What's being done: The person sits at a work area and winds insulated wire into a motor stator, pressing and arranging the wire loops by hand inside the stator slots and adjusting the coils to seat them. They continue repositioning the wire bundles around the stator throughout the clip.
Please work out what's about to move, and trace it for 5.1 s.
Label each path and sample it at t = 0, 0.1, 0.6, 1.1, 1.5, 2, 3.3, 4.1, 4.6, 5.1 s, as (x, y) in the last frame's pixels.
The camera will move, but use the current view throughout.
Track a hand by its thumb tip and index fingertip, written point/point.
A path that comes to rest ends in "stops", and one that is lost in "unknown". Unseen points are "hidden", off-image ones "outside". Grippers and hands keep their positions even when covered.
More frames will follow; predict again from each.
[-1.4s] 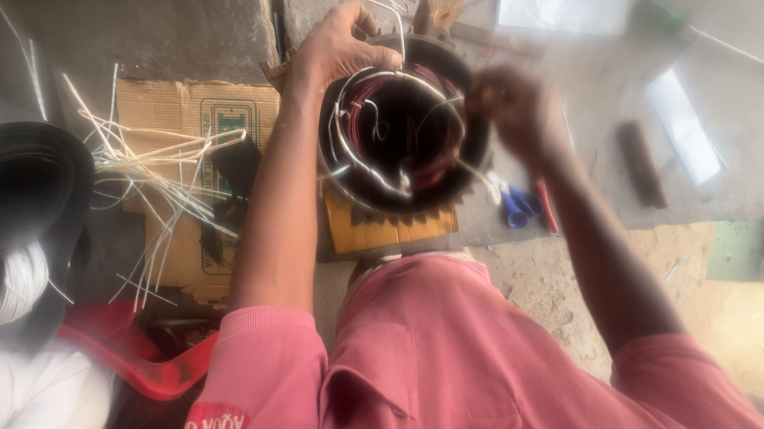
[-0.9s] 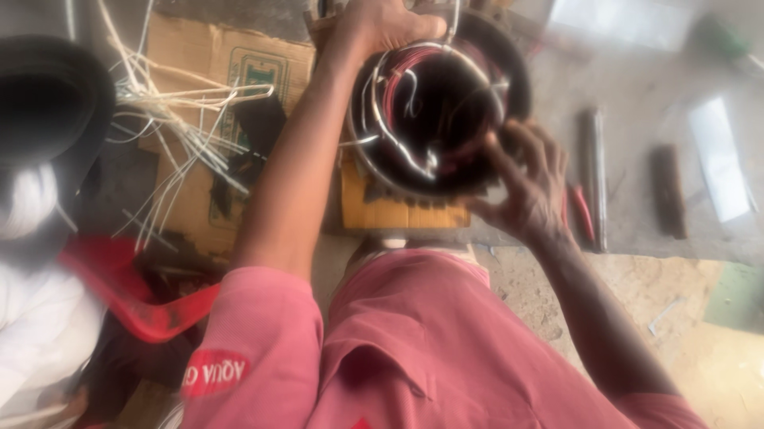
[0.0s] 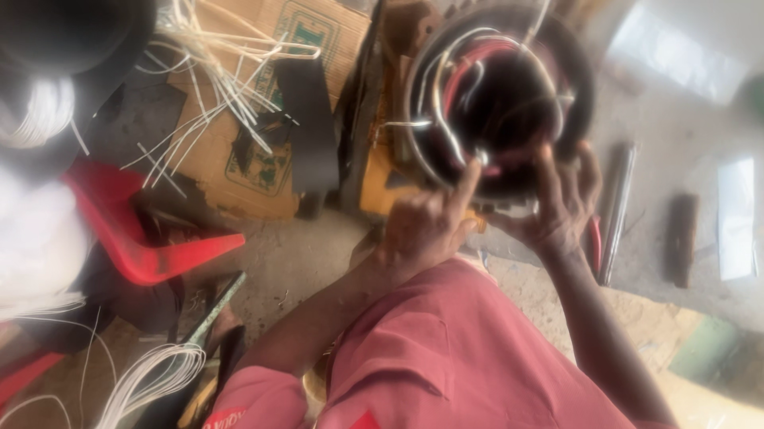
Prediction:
long white insulated lead wire: hidden hidden (476, 145) (528, 161) (519, 133) (523, 192) (523, 192) (518, 173) (542, 198) (538, 188)
left hand: (478, 216)/(473, 158) (478, 215)/(472, 159) (462, 181)/(424, 119) (458, 76)/outside (461, 75)/outside (524, 202)/(522, 152) (375, 155)/(334, 113) (362, 273)/(352, 272) (521, 213)/(518, 203) (536, 197)/(534, 209)
right hand: (472, 210)/(544, 147) (473, 209)/(546, 146) (466, 209)/(543, 144) (468, 208)/(540, 143) (471, 206)/(541, 143) (496, 187)/(552, 140) (480, 192)/(519, 160) (520, 192)/(511, 177) (515, 219)/(524, 214) (568, 188)/(563, 152)

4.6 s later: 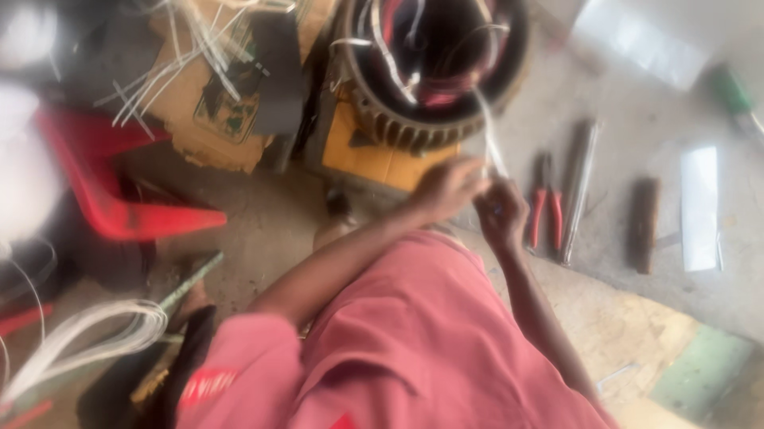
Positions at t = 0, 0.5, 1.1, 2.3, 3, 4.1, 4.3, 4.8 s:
long white insulated lead wire: (492, 149) (488, 143) (486, 148) (504, 164) (434, 149) (440, 107) stops
left hand: (482, 180)/(481, 172) (497, 163)/(496, 178) (485, 170)/(487, 185) (321, 214)/(319, 222) (329, 173)/(310, 170) (363, 107)/(372, 75) (367, 99)/(376, 75) (369, 68)/(357, 82)
right hand: (480, 193)/(489, 186) (529, 158)/(530, 129) (689, 183)/(641, 170) (368, 237)/(352, 192) (365, 202)/(358, 189) (429, 119)/(417, 104) (429, 120)/(414, 112) (421, 152)/(431, 130)

